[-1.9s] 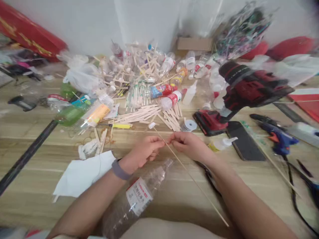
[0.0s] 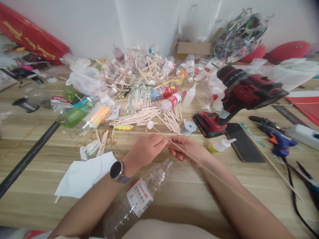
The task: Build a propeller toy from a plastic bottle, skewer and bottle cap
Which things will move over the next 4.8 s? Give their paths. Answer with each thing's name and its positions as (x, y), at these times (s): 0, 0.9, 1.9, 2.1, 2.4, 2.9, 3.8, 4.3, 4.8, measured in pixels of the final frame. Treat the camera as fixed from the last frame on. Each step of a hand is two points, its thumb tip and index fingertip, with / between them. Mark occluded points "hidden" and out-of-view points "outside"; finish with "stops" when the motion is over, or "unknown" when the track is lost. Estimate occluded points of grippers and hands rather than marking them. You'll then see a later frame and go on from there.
wooden skewer with white bottle cap: (199, 163) (174, 162) (177, 173) (182, 169) (190, 170) (184, 172) (184, 171) (182, 170) (184, 166)
thin rubber band: (168, 140) (168, 146) (166, 143) (166, 143) (165, 142) (163, 142) (162, 143) (162, 144) (165, 139)
left hand: (163, 143)/(167, 146) (163, 143)/(166, 146) (163, 142)/(168, 142) (163, 143)/(167, 143) (163, 142)/(164, 145) (163, 140)/(163, 146) (166, 140)/(159, 145) (170, 144)/(161, 148) (161, 142)/(163, 144)
right hand: (162, 146)/(170, 149) (170, 154)/(174, 155) (168, 145)/(165, 144) (168, 145)/(166, 146) (167, 144)/(168, 149) (165, 144)/(166, 150) (165, 143)/(163, 145) (165, 141)/(164, 147) (170, 133)/(171, 139)

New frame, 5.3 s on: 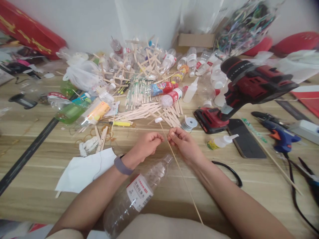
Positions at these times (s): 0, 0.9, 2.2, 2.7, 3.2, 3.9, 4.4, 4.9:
wooden skewer with white bottle cap: (178, 167) (181, 166) (177, 170) (181, 169) (181, 169) (178, 164) (184, 161) (177, 167)
right hand: (168, 132)/(171, 137) (169, 137)/(167, 138) (168, 140)/(168, 142) (168, 138)/(170, 139) (168, 138)/(166, 139) (169, 140)/(165, 143) (169, 132)/(169, 137) (168, 136)/(168, 142)

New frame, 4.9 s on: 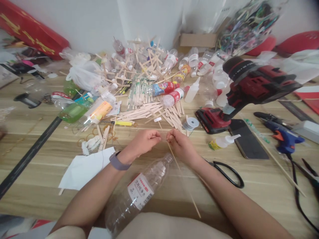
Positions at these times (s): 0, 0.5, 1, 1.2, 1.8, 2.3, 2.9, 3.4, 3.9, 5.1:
right hand: (169, 136)/(169, 142) (167, 139)/(161, 140) (167, 139)/(163, 140) (167, 138)/(165, 140) (166, 136)/(167, 139) (165, 136)/(167, 138) (165, 136)/(167, 138) (165, 137)/(167, 139) (166, 139)/(166, 140) (168, 140)/(167, 143)

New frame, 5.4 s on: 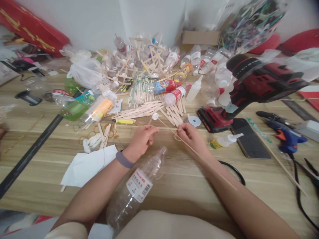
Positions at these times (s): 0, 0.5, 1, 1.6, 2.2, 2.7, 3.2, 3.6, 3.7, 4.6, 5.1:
wooden skewer with white bottle cap: (193, 151) (191, 163) (171, 164) (168, 173) (168, 174) (185, 168) (182, 171) (182, 173) (180, 174) (180, 175) (182, 173)
thin rubber band: (174, 133) (167, 133) (166, 140) (166, 143) (167, 143) (169, 132) (169, 136) (169, 138) (169, 139) (169, 142) (171, 144)
left hand: (159, 129)/(157, 132) (163, 129)/(158, 134) (166, 134)/(160, 138) (166, 138)/(162, 145) (166, 141)/(162, 146) (157, 129)/(161, 134) (165, 135)/(164, 132) (167, 138)/(170, 141) (163, 139)/(169, 143) (164, 142)/(167, 149) (165, 143)/(168, 150)
right hand: (179, 131)/(179, 134) (174, 131)/(174, 134) (168, 136)/(170, 140) (169, 142)/(172, 146) (168, 144)/(170, 146) (174, 132)/(174, 136) (173, 133)/(174, 136) (173, 132)/(174, 136) (172, 133)/(173, 137) (171, 136)/(175, 139) (172, 136)/(177, 139)

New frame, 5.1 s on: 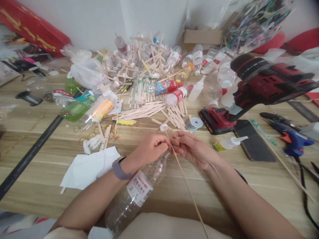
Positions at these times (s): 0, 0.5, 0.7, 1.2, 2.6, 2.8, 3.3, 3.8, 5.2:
wooden skewer with white bottle cap: (184, 177) (183, 177) (184, 177) (184, 175) (172, 177) (172, 177) (174, 176) (173, 178) (170, 176)
thin rubber band: (172, 147) (171, 147) (171, 147) (170, 141) (168, 143) stops
left hand: (166, 146)/(170, 153) (165, 146)/(169, 154) (165, 146)/(169, 154) (164, 141)/(170, 145) (168, 141)/(164, 146) (168, 140)/(165, 146) (169, 139)/(167, 144) (159, 141)/(158, 145) (163, 142)/(165, 145)
right hand: (174, 139)/(178, 142) (173, 139)/(178, 142) (173, 139)/(178, 143) (174, 133)/(175, 137) (169, 144)/(169, 147) (168, 144)/(169, 148) (169, 142)/(170, 146) (172, 147)/(172, 150) (172, 146)/(173, 151)

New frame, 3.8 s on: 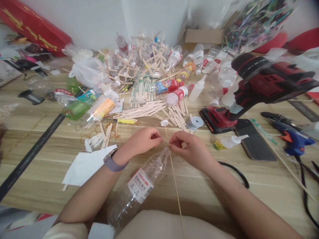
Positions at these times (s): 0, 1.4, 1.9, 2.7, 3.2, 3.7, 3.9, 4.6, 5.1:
left hand: (160, 140)/(159, 144) (164, 141)/(165, 143) (163, 140)/(164, 146) (164, 142)/(164, 144) (163, 139)/(163, 143) (164, 139)/(163, 142) (163, 138)/(164, 141) (163, 139)/(166, 140) (163, 138)/(164, 140)
right hand: (173, 145)/(173, 148) (173, 145)/(174, 149) (172, 143)/(172, 148) (171, 142)/(170, 145) (169, 140)/(168, 143) stops

